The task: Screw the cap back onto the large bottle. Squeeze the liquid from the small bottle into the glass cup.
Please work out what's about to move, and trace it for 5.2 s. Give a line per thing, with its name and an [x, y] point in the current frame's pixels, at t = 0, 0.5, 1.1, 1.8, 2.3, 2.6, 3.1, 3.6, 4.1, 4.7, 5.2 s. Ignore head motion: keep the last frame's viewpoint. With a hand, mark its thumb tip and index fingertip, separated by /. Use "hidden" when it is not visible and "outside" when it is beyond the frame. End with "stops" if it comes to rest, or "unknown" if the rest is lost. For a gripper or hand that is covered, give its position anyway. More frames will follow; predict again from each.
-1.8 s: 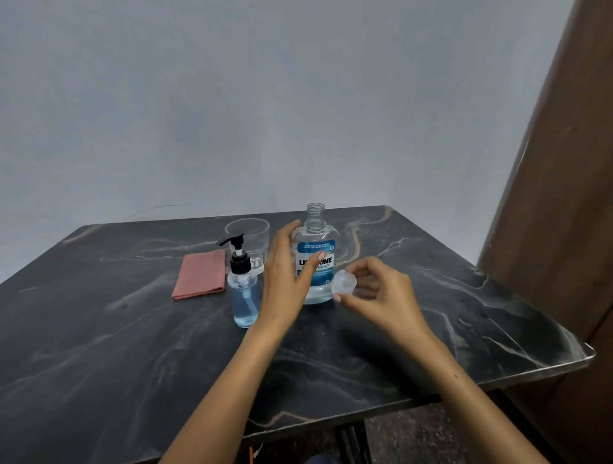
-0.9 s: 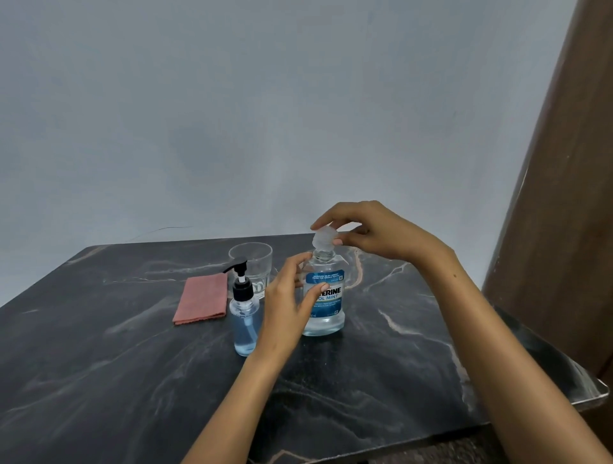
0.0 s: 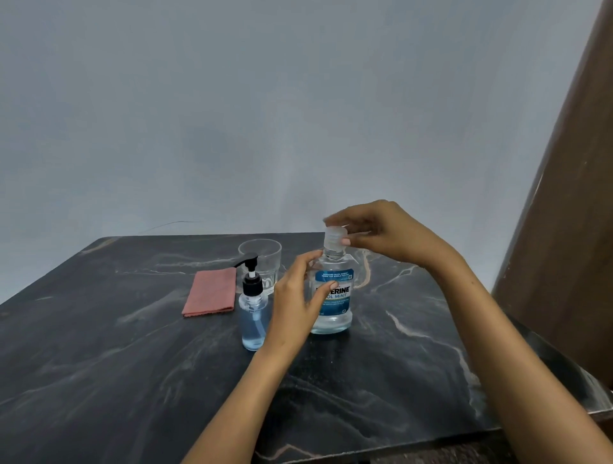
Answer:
translucent plastic bottle cap: [335, 238] [335, 240] [337, 241] [342, 242] [360, 241] stops
small blue pump bottle: [254, 315] [254, 315] [254, 315] [254, 315] [254, 315] [254, 315] [247, 313] [247, 313] [247, 313] [279, 335] [327, 328]
clear glass cup: [262, 264] [262, 264] [262, 264] [262, 264] [262, 264] [262, 264] [260, 264] [267, 278] [282, 300] [276, 301] [276, 301]
left hand: [335, 282]/[322, 252] [335, 283]/[322, 252] [337, 283]/[323, 252] [330, 274]/[326, 254] [317, 286]/[321, 256] [268, 304]/[223, 271] [269, 314]/[245, 294] [268, 314]/[244, 295] [268, 317]/[244, 293] [283, 341]/[270, 319] [293, 327]/[255, 289]
right hand: [337, 242]/[325, 220] [337, 241]/[334, 227] [326, 246]/[330, 231] [351, 308]/[350, 301] [314, 338]/[309, 334] [282, 309]/[275, 271] [242, 274]/[280, 234] [250, 274]/[288, 238] [267, 307]/[308, 254] [267, 327]/[279, 283] [315, 317]/[332, 284]

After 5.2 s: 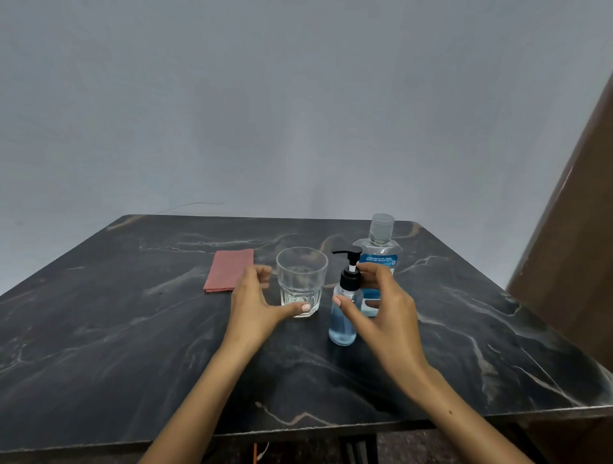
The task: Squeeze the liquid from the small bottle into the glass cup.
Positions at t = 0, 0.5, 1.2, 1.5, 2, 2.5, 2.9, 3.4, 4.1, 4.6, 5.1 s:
small blue pump bottle: [346, 308] [345, 309] [345, 308] [345, 309] [351, 308] [356, 311] [359, 309] [360, 311] [352, 309] [336, 305] [316, 273]
clear glass cup: [301, 281] [294, 291] [290, 298] [290, 298] [289, 299] [289, 299] [289, 300] [290, 299] [290, 298] [289, 298] [278, 270]
left hand: [311, 306]/[275, 269] [313, 309]/[284, 269] [306, 316]/[280, 277] [306, 316]/[280, 277] [304, 315]/[281, 274] [303, 312]/[280, 265] [305, 313]/[280, 265] [304, 313]/[281, 265] [304, 313]/[281, 265] [305, 311]/[277, 264] [290, 279]/[266, 246]
right hand: [334, 297]/[352, 267] [326, 303]/[361, 252] [326, 310]/[354, 235] [326, 312]/[351, 238] [327, 311]/[320, 234] [332, 317]/[307, 255] [329, 310]/[310, 260] [327, 312]/[309, 260] [322, 309]/[305, 247] [317, 305]/[346, 247] [305, 269]/[328, 239]

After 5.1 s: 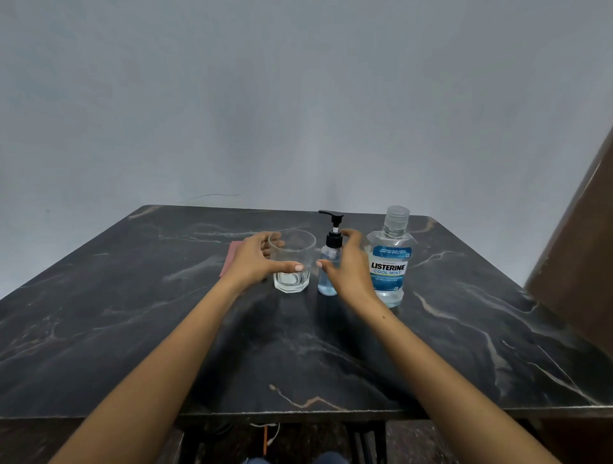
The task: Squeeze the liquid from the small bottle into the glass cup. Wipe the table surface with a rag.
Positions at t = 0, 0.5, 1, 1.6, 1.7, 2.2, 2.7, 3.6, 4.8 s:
translucent plastic bottle cap: [397, 218] [397, 218] [397, 218] [393, 216] [393, 215] [388, 208] [378, 195] stops
large Listerine bottle: [388, 266] [388, 266] [388, 266] [384, 263] [383, 263] [381, 252] [372, 235] stops
small blue pump bottle: [329, 264] [328, 242] stops
clear glass cup: [292, 260] [295, 243] stops
folded pink rag: [232, 257] [232, 257] [232, 257] [232, 257] [232, 257] [232, 257] [232, 257] [242, 256] [365, 277]
left hand: [304, 268]/[281, 237] [303, 250]/[285, 224] [302, 249]/[275, 218] [305, 267]/[292, 253] [304, 269]/[292, 255] [300, 270]/[289, 256] [294, 269]/[285, 258] [225, 262]/[223, 255] [256, 324]/[254, 300]
right hand: [319, 260]/[342, 231] [321, 241]/[342, 217] [319, 254]/[350, 229] [363, 301]/[404, 260] [355, 297]/[418, 255] [353, 266]/[410, 244] [347, 250]/[387, 233] [236, 280]/[246, 251] [378, 268]/[364, 263]

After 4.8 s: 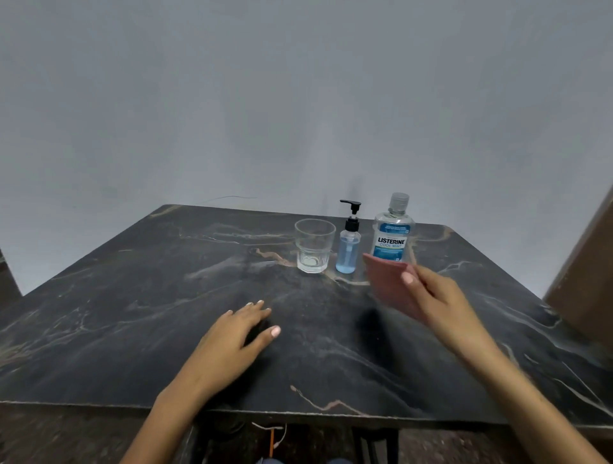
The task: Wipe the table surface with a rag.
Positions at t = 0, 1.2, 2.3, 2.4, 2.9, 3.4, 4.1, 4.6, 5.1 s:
folded pink rag: [393, 284] [405, 298] [302, 310] [301, 305] [251, 291] [260, 365] [415, 341] [294, 290] [260, 239]
left hand: [277, 325]/[274, 302] [279, 334]/[276, 304] [276, 332]/[274, 300] [278, 332]/[275, 300] [262, 322]/[245, 288] [252, 321]/[243, 297] [293, 330]/[285, 305] [288, 321]/[280, 299] [254, 291]/[245, 272]
right hand: [402, 275]/[387, 270] [391, 307]/[398, 296] [314, 326]/[306, 301] [310, 313]/[306, 291] [259, 305]/[251, 287] [275, 365]/[250, 345] [434, 361]/[415, 333] [302, 290]/[283, 292] [261, 246]/[258, 243]

